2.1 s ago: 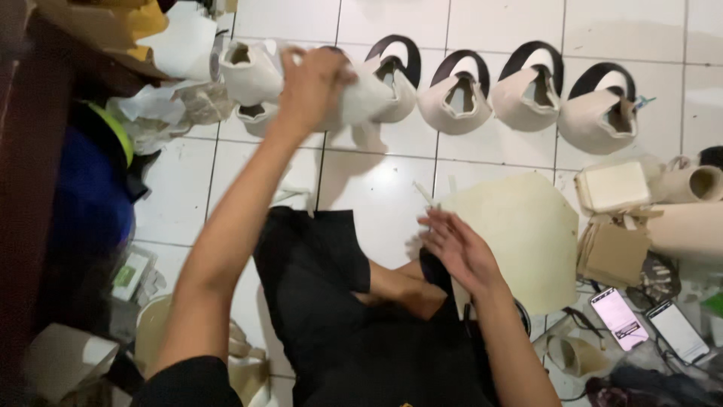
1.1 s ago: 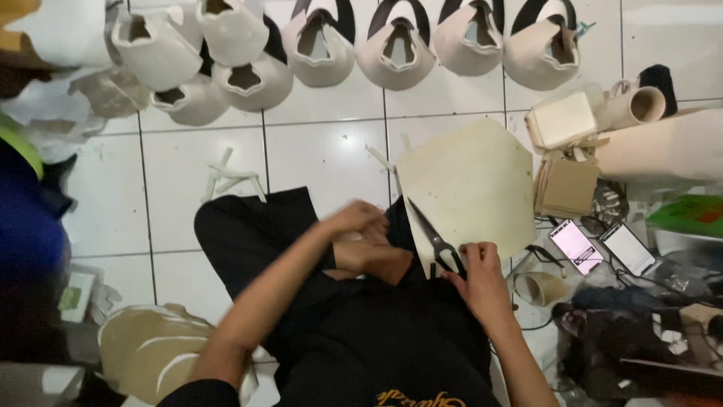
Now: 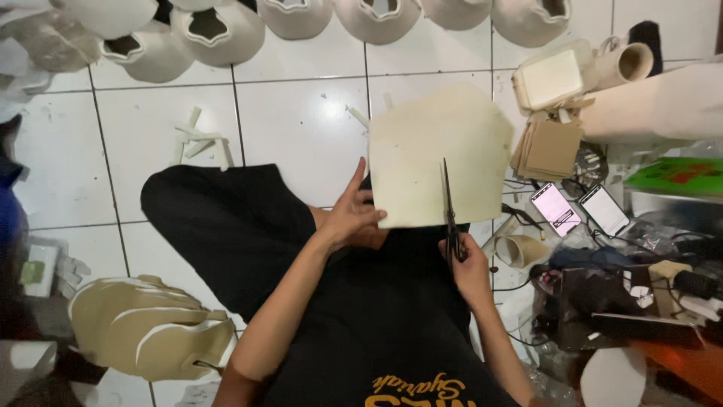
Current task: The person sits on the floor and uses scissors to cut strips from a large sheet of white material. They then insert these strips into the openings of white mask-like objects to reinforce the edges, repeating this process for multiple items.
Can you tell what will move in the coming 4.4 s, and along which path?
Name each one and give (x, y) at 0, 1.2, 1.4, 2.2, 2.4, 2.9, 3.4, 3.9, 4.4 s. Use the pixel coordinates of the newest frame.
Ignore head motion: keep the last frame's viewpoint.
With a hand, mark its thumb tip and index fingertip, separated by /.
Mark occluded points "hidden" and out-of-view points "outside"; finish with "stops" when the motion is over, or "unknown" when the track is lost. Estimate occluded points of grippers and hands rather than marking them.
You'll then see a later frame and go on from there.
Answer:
black scissors: (451, 220) (440, 271) (428, 257) (423, 248) (423, 250) (426, 258) (424, 259) (418, 252) (415, 241)
large cream foam sheet: (438, 158) (446, 143) (446, 143) (446, 141) (446, 144) (441, 150) stops
left hand: (388, 219)/(364, 167) (406, 212)/(401, 188) (415, 211)/(406, 188) (404, 210)/(395, 184) (401, 214)/(392, 186) (395, 212)/(385, 186) (391, 208)/(380, 185) (390, 200)/(378, 180) (388, 200)/(372, 177)
right hand: (440, 248)/(447, 250) (440, 283)/(430, 306) (426, 270)/(423, 297) (421, 258)/(415, 288) (416, 267)/(416, 296) (423, 271)/(424, 304) (418, 275)/(427, 304) (407, 280)/(421, 299) (409, 256)/(416, 289)

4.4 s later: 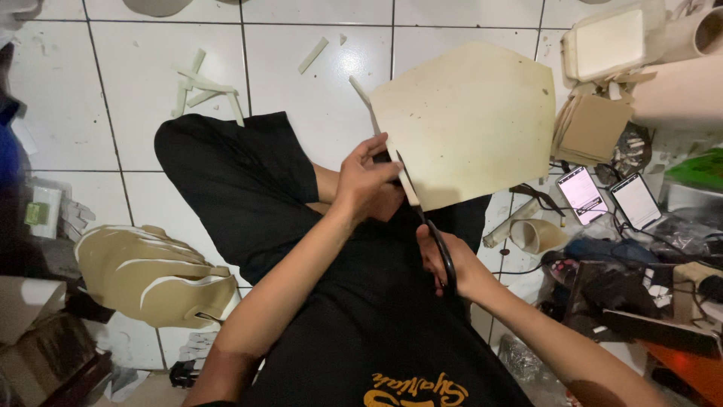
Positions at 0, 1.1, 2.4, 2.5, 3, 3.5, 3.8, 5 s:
black scissors: (426, 222) (415, 193) (404, 174) (404, 175) (400, 161) (397, 158) (391, 145) (384, 134)
long white foam strip: (407, 181) (398, 174) (389, 169) (390, 171) (386, 159) (379, 142) (376, 142) (371, 133)
short white foam offcut: (359, 90) (353, 85) (308, 86) stops
left hand: (401, 173)/(386, 144) (379, 121)/(369, 120) (391, 140)/(377, 120) (391, 140)/(376, 121) (382, 126)/(369, 104) (375, 111)/(362, 89) (374, 112)/(360, 90) (362, 96)/(349, 80)
right hand: (417, 237)/(420, 271) (409, 205)/(420, 248) (399, 174)/(398, 217) (398, 181)/(401, 220) (391, 174)/(399, 212) (393, 175)/(398, 205) (396, 141)/(392, 191) (379, 138)/(385, 178)

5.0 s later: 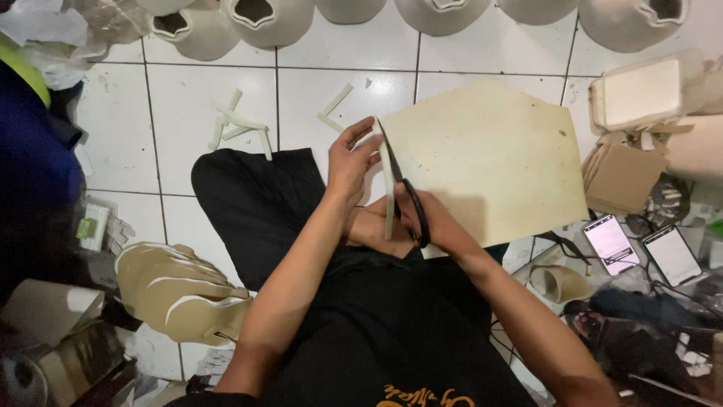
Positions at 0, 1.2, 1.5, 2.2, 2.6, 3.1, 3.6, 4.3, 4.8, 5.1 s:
black scissors: (401, 181) (427, 222) (475, 216) (455, 268) stops
large cream foam sheet: (486, 164) (487, 183) stops
long white foam strip: (387, 181) (348, 209) (346, 236) (407, 248) (378, 227) (405, 247) (333, 294) (414, 249) (437, 313) (442, 285)
white and tan shoe upper: (207, 317) (207, 317) (207, 317) (207, 317) (201, 321) (144, 334) (349, 298) (330, 340) (344, 342) (303, 306)
left hand: (382, 144)/(371, 127) (349, 184)/(345, 161) (350, 210)/(345, 192) (223, 341)/(216, 369) (235, 303)/(219, 341) (146, 358)/(147, 374) (325, 275)/(310, 243) (307, 379)/(304, 345) (331, 320)/(358, 285) (332, 295)/(340, 278)
right hand: (395, 187)/(401, 223) (440, 238)/(454, 235) (477, 239)/(510, 227) (438, 208)/(439, 220) (383, 230)/(389, 244) (416, 227)/(414, 240) (312, 300)/(305, 229) (425, 267)/(388, 197) (407, 335)/(412, 315) (449, 311)/(429, 239)

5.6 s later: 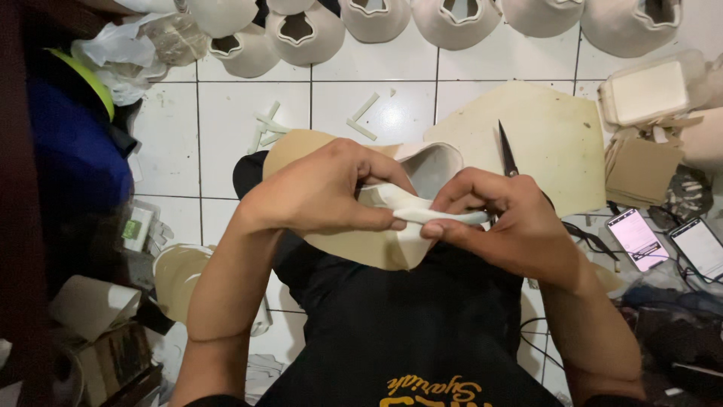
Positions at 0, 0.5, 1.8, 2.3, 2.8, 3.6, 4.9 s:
long white foam strip: (446, 217) (453, 225) (465, 239) (474, 225) (467, 226) (482, 242) (475, 254)
white and tan shoe upper: (367, 203) (370, 207) (396, 211) (396, 206) (404, 205) (408, 228) (430, 233)
left hand: (403, 229)/(414, 217) (413, 241)/(424, 226) (430, 256)/(437, 243) (435, 242)/(432, 237) (437, 232)/(431, 230) (438, 252)/(442, 238) (441, 256)/(443, 251)
right hand: (429, 239)/(437, 222) (433, 239)/(446, 229) (436, 255)/(442, 246) (434, 246)/(457, 231) (449, 237)/(461, 233) (446, 259)/(462, 254) (445, 265)/(466, 259)

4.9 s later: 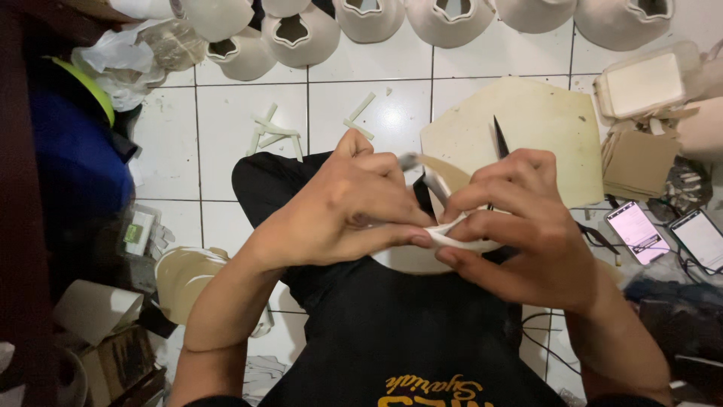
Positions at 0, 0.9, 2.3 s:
long white foam strip: (465, 243) (462, 242) (464, 187)
white and tan shoe upper: (420, 224) (415, 239) (426, 207)
left hand: (431, 246)/(433, 241) (418, 253)/(420, 238) (406, 213)/(412, 204)
right hand: (436, 256)/(457, 249) (426, 260)/(452, 253) (476, 205)/(507, 167)

